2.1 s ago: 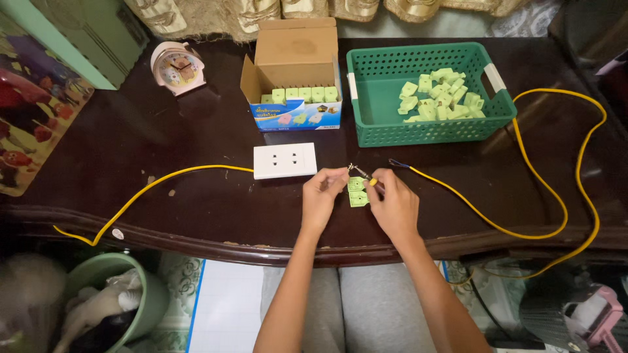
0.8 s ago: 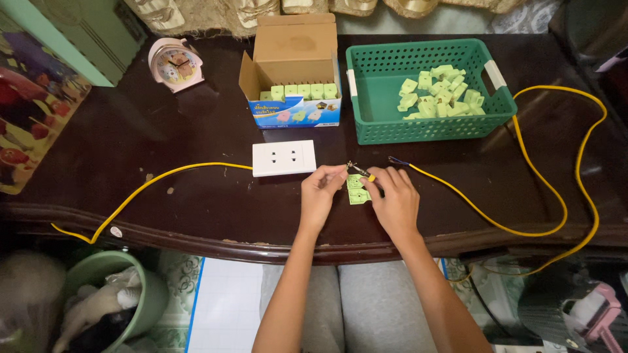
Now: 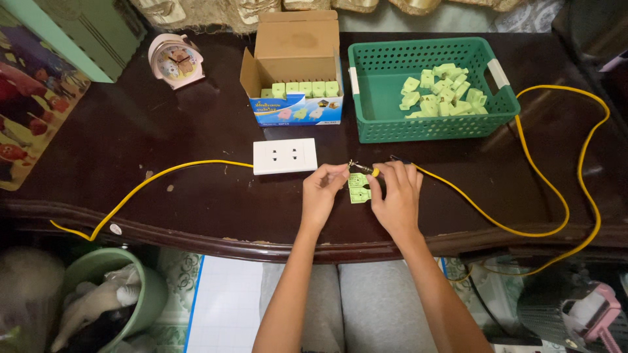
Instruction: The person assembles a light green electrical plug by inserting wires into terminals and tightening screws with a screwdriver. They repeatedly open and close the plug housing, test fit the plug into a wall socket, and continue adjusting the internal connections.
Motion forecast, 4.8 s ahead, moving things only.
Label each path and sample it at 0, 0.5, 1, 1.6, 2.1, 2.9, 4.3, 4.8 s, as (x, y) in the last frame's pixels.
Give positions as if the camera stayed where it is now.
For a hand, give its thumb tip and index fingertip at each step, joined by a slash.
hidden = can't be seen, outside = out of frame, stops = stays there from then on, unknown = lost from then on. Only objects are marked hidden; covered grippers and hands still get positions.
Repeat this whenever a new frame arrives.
red and yellow screwdriver: (376, 172) (375, 176) (376, 174) (377, 172) (417, 151) (428, 149) stops
yellow cable with stripped wires: (528, 155) (528, 155) (528, 155) (528, 155) (528, 155) (532, 157) (513, 153) (513, 153)
brass plug pin: (350, 165) (350, 165) (351, 165) (350, 164) (350, 164) (355, 172) (337, 174) (340, 172)
left hand: (347, 174)/(347, 167) (349, 175)/(348, 167) (349, 174)/(348, 167) (348, 171)/(346, 165) (345, 171)/(345, 167) (350, 177)/(348, 169) (334, 180)/(332, 173) (335, 177)/(333, 180)
right hand: (368, 177)/(374, 169) (367, 180)/(376, 175) (369, 177)/(373, 169) (371, 175)/(376, 166) (409, 156)/(416, 148) (413, 167)/(416, 169) (372, 175)/(378, 179) (372, 178)/(376, 182)

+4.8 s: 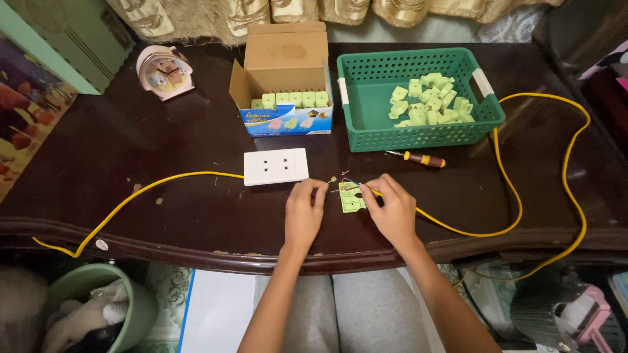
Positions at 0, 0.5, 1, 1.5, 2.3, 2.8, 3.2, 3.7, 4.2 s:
left hand: (326, 186)/(324, 190) (334, 186)/(334, 180) (329, 182)/(330, 179) (329, 181)/(334, 179) (331, 181)/(338, 176) (334, 185)/(340, 183) (333, 181)/(338, 180) (334, 182)/(338, 184) (334, 185)/(337, 189)

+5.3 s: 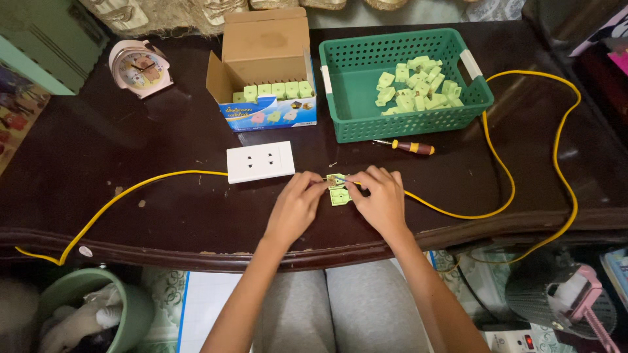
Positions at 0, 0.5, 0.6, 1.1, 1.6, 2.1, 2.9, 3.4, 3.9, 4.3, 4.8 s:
light green plug cover half: (339, 197) (342, 201) (344, 202) (336, 219) (333, 180) (337, 179) (339, 178) (341, 179) stops
left hand: (323, 190)/(329, 189) (336, 210)/(339, 205) (329, 210)/(340, 203) (343, 241)/(334, 208) (333, 188)/(333, 166) (337, 187)/(338, 173) (337, 187)/(334, 177) (338, 187)/(337, 181) stops

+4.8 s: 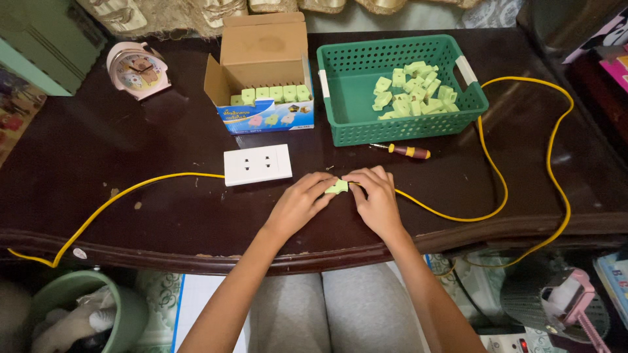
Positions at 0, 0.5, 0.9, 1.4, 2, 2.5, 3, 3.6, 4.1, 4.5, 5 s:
light green plug base half: (338, 188) (338, 188) (341, 186) (344, 174) (356, 169) (355, 169) (345, 167) (340, 158) (325, 160) stops
light green plug cover half: (338, 186) (338, 186) (341, 184) (344, 171) (356, 167) (356, 167) (345, 165) (337, 157) (324, 158) stops
brass plug pin: hidden hidden hidden hidden (346, 156) (346, 156) (338, 155) (335, 142) (323, 144) stops
left hand: (334, 194)/(337, 183) (333, 194)/(333, 188) (337, 189)/(338, 177) (336, 182)/(331, 162) (330, 177)/(328, 179) (351, 174)/(346, 174) (346, 169)/(338, 163) (339, 167)/(337, 154) (327, 166)/(323, 156) stops
right hand: (351, 186)/(343, 180) (355, 189)/(343, 183) (343, 189)/(338, 179) (352, 179)/(355, 173) (362, 176)/(367, 171) (360, 175)/(359, 171) (352, 173)/(350, 172) (342, 174)/(342, 153) (341, 171)/(334, 162) (336, 165)/(340, 162) (327, 158)/(327, 158)

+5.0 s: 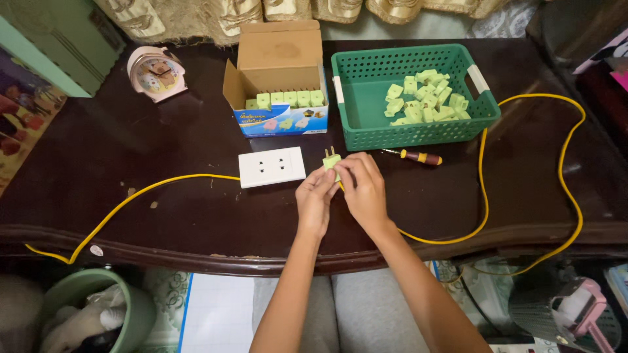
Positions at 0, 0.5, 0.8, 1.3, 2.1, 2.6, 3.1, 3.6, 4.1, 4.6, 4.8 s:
red and yellow screwdriver: (413, 156) (413, 156) (410, 156) (358, 180) (364, 185) (357, 192) (351, 197) (350, 197) (357, 193) stops
light green plug cover half: (332, 164) (333, 166) (331, 166) (331, 165) (341, 167) (340, 169) (334, 174) (333, 172) (341, 172) stops
brass plug pin: (333, 150) (331, 150) (330, 150) (329, 149) (345, 155) hidden hidden hidden hidden hidden hidden
left hand: (333, 170)/(333, 163) (331, 169)/(335, 163) (330, 168)/(334, 162) (329, 168)/(331, 162) (341, 174)/(339, 161) (336, 174)/(337, 157) (340, 175)/(337, 165) (339, 173)/(334, 162) (347, 181)/(340, 159) stops
right hand: (337, 164)/(337, 164) (354, 173)/(348, 161) (405, 164)/(415, 152) (354, 187)/(362, 180) (359, 185)/(362, 186) (349, 195)/(359, 188) (350, 192)/(346, 200) (341, 197)/(345, 201) (347, 191)/(351, 191) (361, 187)/(356, 202) (348, 192)/(354, 193)

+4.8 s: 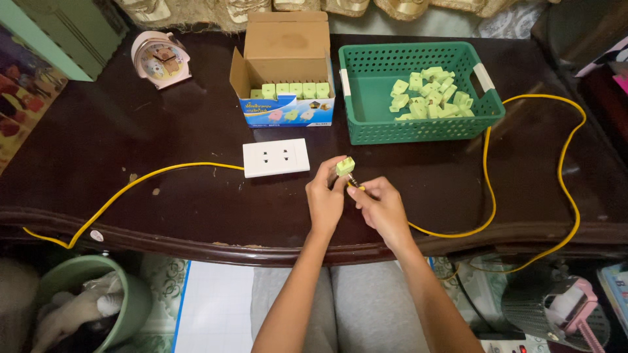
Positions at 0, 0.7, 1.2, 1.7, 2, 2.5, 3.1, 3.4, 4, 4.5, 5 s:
left hand: (349, 177)/(344, 157) (352, 176)/(349, 157) (349, 178)/(347, 162) (351, 174)/(348, 164) (347, 172)/(343, 165) (345, 171)/(339, 162) (348, 177)/(343, 157) (355, 183)/(348, 164) (353, 181)/(347, 174) (352, 182)/(351, 169) (346, 181)/(346, 169)
right hand: (351, 188)/(357, 189) (359, 182)/(358, 192) (356, 188)/(360, 194) (363, 187)/(355, 200) (346, 195)/(353, 195) (359, 181)/(345, 196) (356, 187)/(353, 195) (358, 191)/(358, 199) (349, 197)/(353, 200) (363, 193)/(362, 198) (355, 196)/(356, 201)

